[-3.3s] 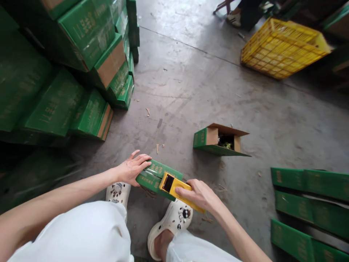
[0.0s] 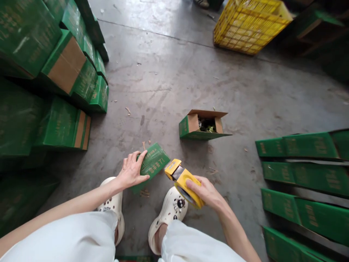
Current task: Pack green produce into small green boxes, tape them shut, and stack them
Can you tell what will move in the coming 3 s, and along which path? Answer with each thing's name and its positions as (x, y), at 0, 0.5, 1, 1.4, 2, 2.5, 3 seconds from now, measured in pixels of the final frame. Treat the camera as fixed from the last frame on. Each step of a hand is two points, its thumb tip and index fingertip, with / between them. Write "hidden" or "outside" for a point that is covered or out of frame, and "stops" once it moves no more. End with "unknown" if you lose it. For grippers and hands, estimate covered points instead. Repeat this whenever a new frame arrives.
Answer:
small green cardboard box: (149, 166) (143, 166) (143, 166) (143, 166) (143, 166) (141, 163) (137, 160)
yellow tape dispenser: (184, 182) (182, 191) (179, 200) (175, 193) (175, 196) (178, 199) hidden
left hand: (146, 174)/(145, 151) (152, 172)/(151, 175) (129, 144)/(127, 147) (135, 148)/(133, 152) (137, 151)/(138, 146) (144, 180)/(148, 152) (138, 170)/(141, 143)

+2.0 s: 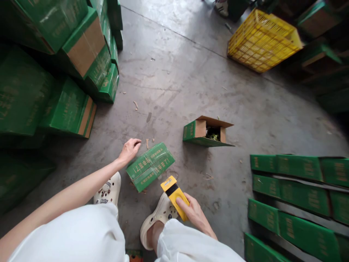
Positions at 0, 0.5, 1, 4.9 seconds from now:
small green cardboard box: (151, 167) (152, 162) (148, 158) (80, 144)
left hand: (143, 147)/(143, 142) (147, 177)/(155, 150) (142, 166)/(148, 140) (103, 164)/(95, 127)
right hand: (176, 197)/(176, 200) (179, 201)/(182, 206) unknown

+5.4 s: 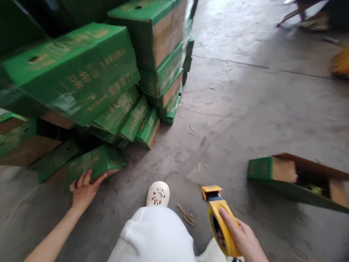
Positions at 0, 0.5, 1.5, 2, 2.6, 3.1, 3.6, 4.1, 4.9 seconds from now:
small green cardboard box: (95, 166) hidden hidden (110, 174) stops
small green cardboard box: (297, 182) (297, 182) (202, 215) (197, 211) (199, 201) (199, 200) (197, 199) (197, 197) (196, 200)
yellow tape dispenser: (221, 221) (263, 245) outside stops
left hand: (100, 177)/(103, 170) (170, 186)/(180, 177) (182, 206)/(180, 211) (182, 189)/(192, 182) (188, 198)/(190, 198) (188, 196)/(188, 197) (187, 196)/(189, 192) (189, 201)/(193, 191) (195, 199)/(208, 196)
right hand: (216, 205)/(217, 222) (283, 243)/(257, 246) outside (207, 204)/(200, 195) (203, 195)/(198, 190) (204, 199)/(199, 194) (204, 200)/(204, 194) (207, 204)/(200, 188) (219, 215)/(220, 209)

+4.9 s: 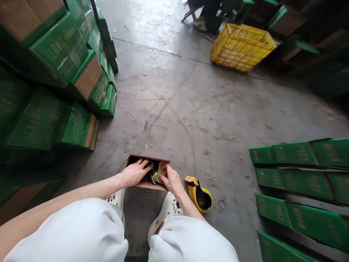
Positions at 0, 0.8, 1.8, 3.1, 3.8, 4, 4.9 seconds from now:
left hand: (142, 173)/(153, 165) (141, 165)/(136, 151) (138, 167)/(138, 157) (143, 178)/(141, 159) (139, 172)/(126, 154) (140, 172)/(127, 153) (138, 172)/(144, 161)
right hand: (160, 175)/(161, 170) (166, 164)/(165, 158) (152, 195)/(154, 170) (149, 171)/(151, 157) (151, 171)/(152, 156) (151, 169)/(155, 155) (150, 168)/(151, 156)

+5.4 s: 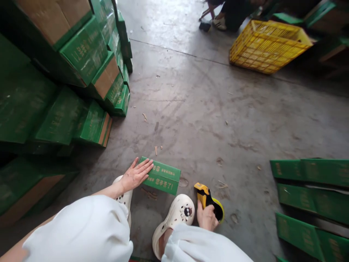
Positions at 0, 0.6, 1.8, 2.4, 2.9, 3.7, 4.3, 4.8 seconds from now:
small green cardboard box: (159, 176) (158, 174) (148, 169) (148, 169) (154, 173) (152, 172) (158, 174) (161, 177)
yellow tape dispenser: (209, 202) (157, 180) (154, 178) (164, 181) (163, 181) (163, 179) (163, 181) (188, 191)
left hand: (146, 174)/(154, 165) (145, 174)/(155, 167) (135, 161)/(136, 163) (124, 156)/(124, 158) (139, 164)/(140, 161) (141, 171)/(141, 153) (148, 181)/(155, 163) (146, 184)/(156, 162)
right hand: (199, 201)/(205, 206) (157, 177)/(167, 183) (153, 177)/(165, 181) (161, 178)/(172, 184) (160, 178)/(172, 183) (160, 177)/(169, 183) (161, 181)/(171, 185) (184, 189)/(195, 195)

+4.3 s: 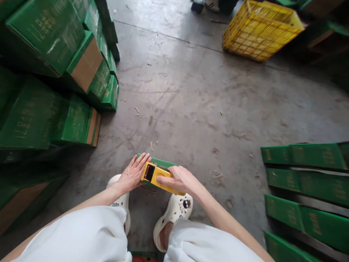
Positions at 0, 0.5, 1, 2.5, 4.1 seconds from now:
yellow tape dispenser: (161, 178) (187, 186) (183, 187) (188, 174) (184, 204)
left hand: (145, 178)/(152, 159) (144, 181)/(153, 158) (154, 185)/(168, 166) (140, 179)/(150, 158) (144, 155)/(141, 155)
right hand: (159, 179)/(170, 182) (183, 184)/(194, 190) (181, 187)/(188, 190) (180, 172)/(184, 171) (186, 207)/(186, 210)

